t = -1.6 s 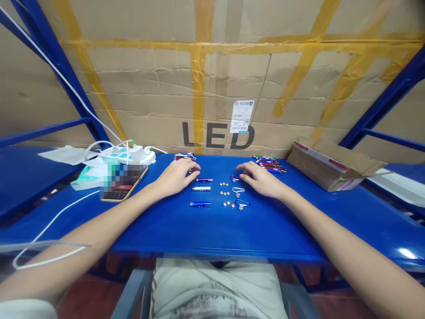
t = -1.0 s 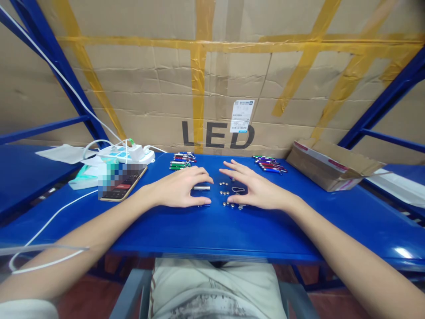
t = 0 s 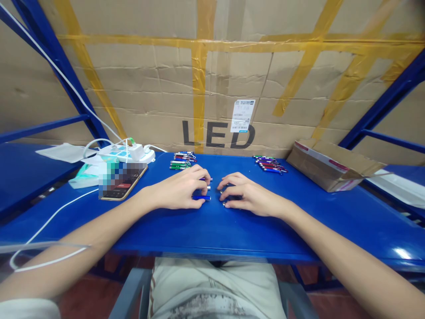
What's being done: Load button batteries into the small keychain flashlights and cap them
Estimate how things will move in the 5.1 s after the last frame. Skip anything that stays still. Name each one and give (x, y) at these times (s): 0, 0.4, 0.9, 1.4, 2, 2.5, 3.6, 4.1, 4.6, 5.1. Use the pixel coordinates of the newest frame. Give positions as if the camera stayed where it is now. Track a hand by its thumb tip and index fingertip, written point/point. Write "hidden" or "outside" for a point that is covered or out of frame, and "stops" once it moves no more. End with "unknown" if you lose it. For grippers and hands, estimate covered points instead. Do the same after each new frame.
blue flashlight body: (201, 198) (202, 190) (204, 187) (209, 186) (210, 186) (211, 188) (214, 187) stops
button battery: (224, 204) (225, 204) (225, 193) (225, 184) stops
left hand: (204, 199)/(204, 198) (207, 192)/(206, 192) (208, 189)/(207, 187) (214, 189)/(212, 186) (216, 190)/(214, 188) (217, 192)/(215, 189) (219, 191)/(221, 187) (221, 190)/(221, 186) stops
right hand: (224, 207)/(222, 205) (224, 205)/(225, 207) (227, 194)/(227, 195) (226, 185)/(225, 184) (228, 182)/(219, 182) (224, 189)/(224, 187) (224, 189)/(226, 187) (223, 188)/(225, 186) (222, 188)/(223, 185) (228, 188)/(224, 185)

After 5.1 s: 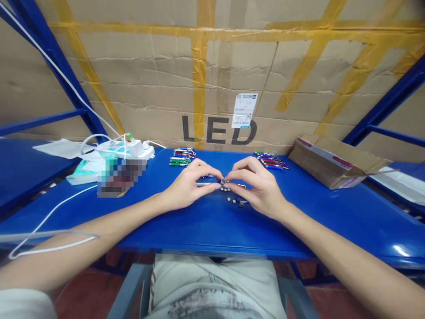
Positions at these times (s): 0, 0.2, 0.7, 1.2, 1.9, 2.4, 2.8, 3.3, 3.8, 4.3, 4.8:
blue flashlight body: (215, 181) (215, 180) (206, 170) (211, 177) (211, 176) (211, 176) (212, 178) (214, 180) (215, 182) (215, 180) (212, 176)
button battery: (228, 198) (228, 198) (228, 198) (228, 200) (226, 201) (226, 186) (228, 177) (221, 179) (221, 182) (221, 180) hidden
left hand: (220, 186)/(223, 180) (218, 185)/(221, 180) (214, 173)/(210, 169) (213, 179)/(216, 176) (214, 179)/(215, 176) (214, 179)/(215, 176) (214, 181)/(217, 178) (219, 185)/(219, 181) (218, 186)/(220, 182) (218, 184)/(219, 181) (216, 180)/(215, 176)
right hand: (229, 184)/(224, 181) (229, 185)/(221, 183) (226, 194)/(229, 193) (227, 199)/(231, 201) (226, 199)/(230, 201) (227, 186)/(229, 187) (231, 180)/(224, 177) (224, 180)/(222, 177) (220, 184)/(224, 181) (234, 169)/(236, 171) (234, 200)/(236, 200)

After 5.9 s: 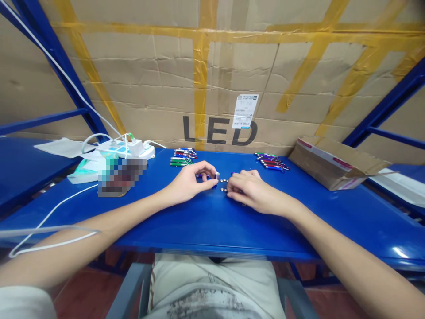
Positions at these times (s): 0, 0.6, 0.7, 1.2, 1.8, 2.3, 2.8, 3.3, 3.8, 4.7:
button battery: (228, 192) (229, 179) (227, 179) (222, 181) hidden hidden hidden hidden hidden hidden
small flashlight end cap: (243, 203) (243, 203) (243, 203) (243, 203) (243, 203) (243, 203) (242, 195) (228, 180) (226, 182) (225, 180)
left hand: (219, 182)/(215, 176) (219, 185)/(218, 180) (220, 186)/(219, 181) (221, 186)/(219, 183) (220, 184)/(218, 180) (218, 182)/(217, 178) (218, 182)/(217, 178) (220, 185)/(221, 183) (219, 185)/(222, 181) (216, 181)/(220, 177)
right hand: (228, 193)/(232, 196) (228, 181)/(230, 178) (227, 180)/(229, 179) (223, 181)/(224, 181) (231, 179)/(229, 180) (243, 204)/(246, 204) (246, 198)/(246, 200) (229, 182)/(231, 183) (227, 183)/(228, 185) (224, 180)/(226, 184)

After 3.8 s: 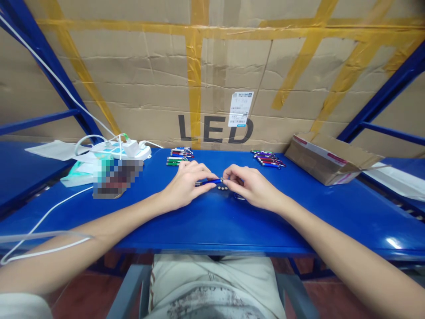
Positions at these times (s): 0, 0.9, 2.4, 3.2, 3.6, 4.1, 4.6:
left hand: (216, 184)/(219, 180) (213, 180)/(216, 175) (207, 181)/(221, 181) (212, 178)/(215, 174) stops

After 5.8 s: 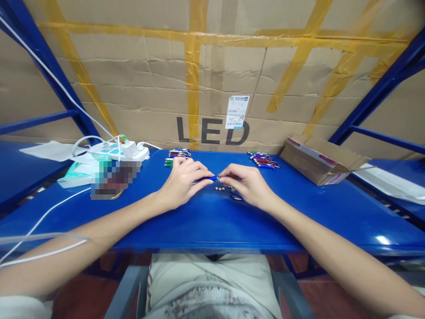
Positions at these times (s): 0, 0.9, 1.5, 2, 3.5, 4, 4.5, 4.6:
blue flashlight body: (210, 178) (213, 180) (201, 175) (201, 176) (212, 180) (211, 179) (206, 175) (206, 174)
blue carabiner clip: (236, 198) (236, 198) (236, 198) (235, 197) (221, 175) stops
right hand: (221, 178)/(219, 181) (215, 180)/(220, 183) (237, 197)/(241, 193) (238, 200)/(242, 203) (223, 180)/(218, 175) stops

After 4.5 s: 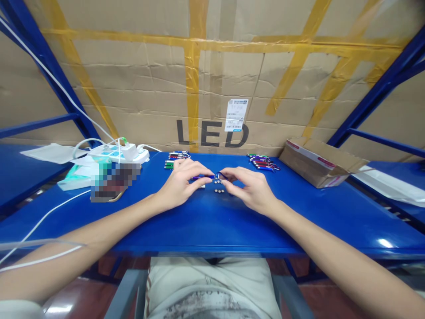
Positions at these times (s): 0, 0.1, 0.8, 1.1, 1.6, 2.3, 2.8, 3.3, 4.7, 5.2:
blue flashlight body: (205, 177) (205, 177) (202, 178) (201, 179) (201, 177) (200, 179) (200, 178) (199, 181) (172, 174) (172, 174)
small flashlight end cap: (215, 177) (215, 177) (213, 178) (213, 178) (213, 177) (211, 180) (211, 179) (208, 182) (178, 174) (178, 174)
blue carabiner clip: (220, 176) (220, 176) (220, 177) (220, 178) (221, 176) (220, 180) (220, 180) (217, 183) (184, 178) (183, 177)
left hand: (212, 179)/(213, 177) (212, 179)/(213, 176) (208, 181)/(209, 174) (208, 182)/(208, 177) (208, 180)/(208, 177) (206, 184)/(206, 180) (207, 181)/(207, 178) (205, 181)/(207, 180) (175, 177)/(175, 175) (175, 175)/(175, 174)

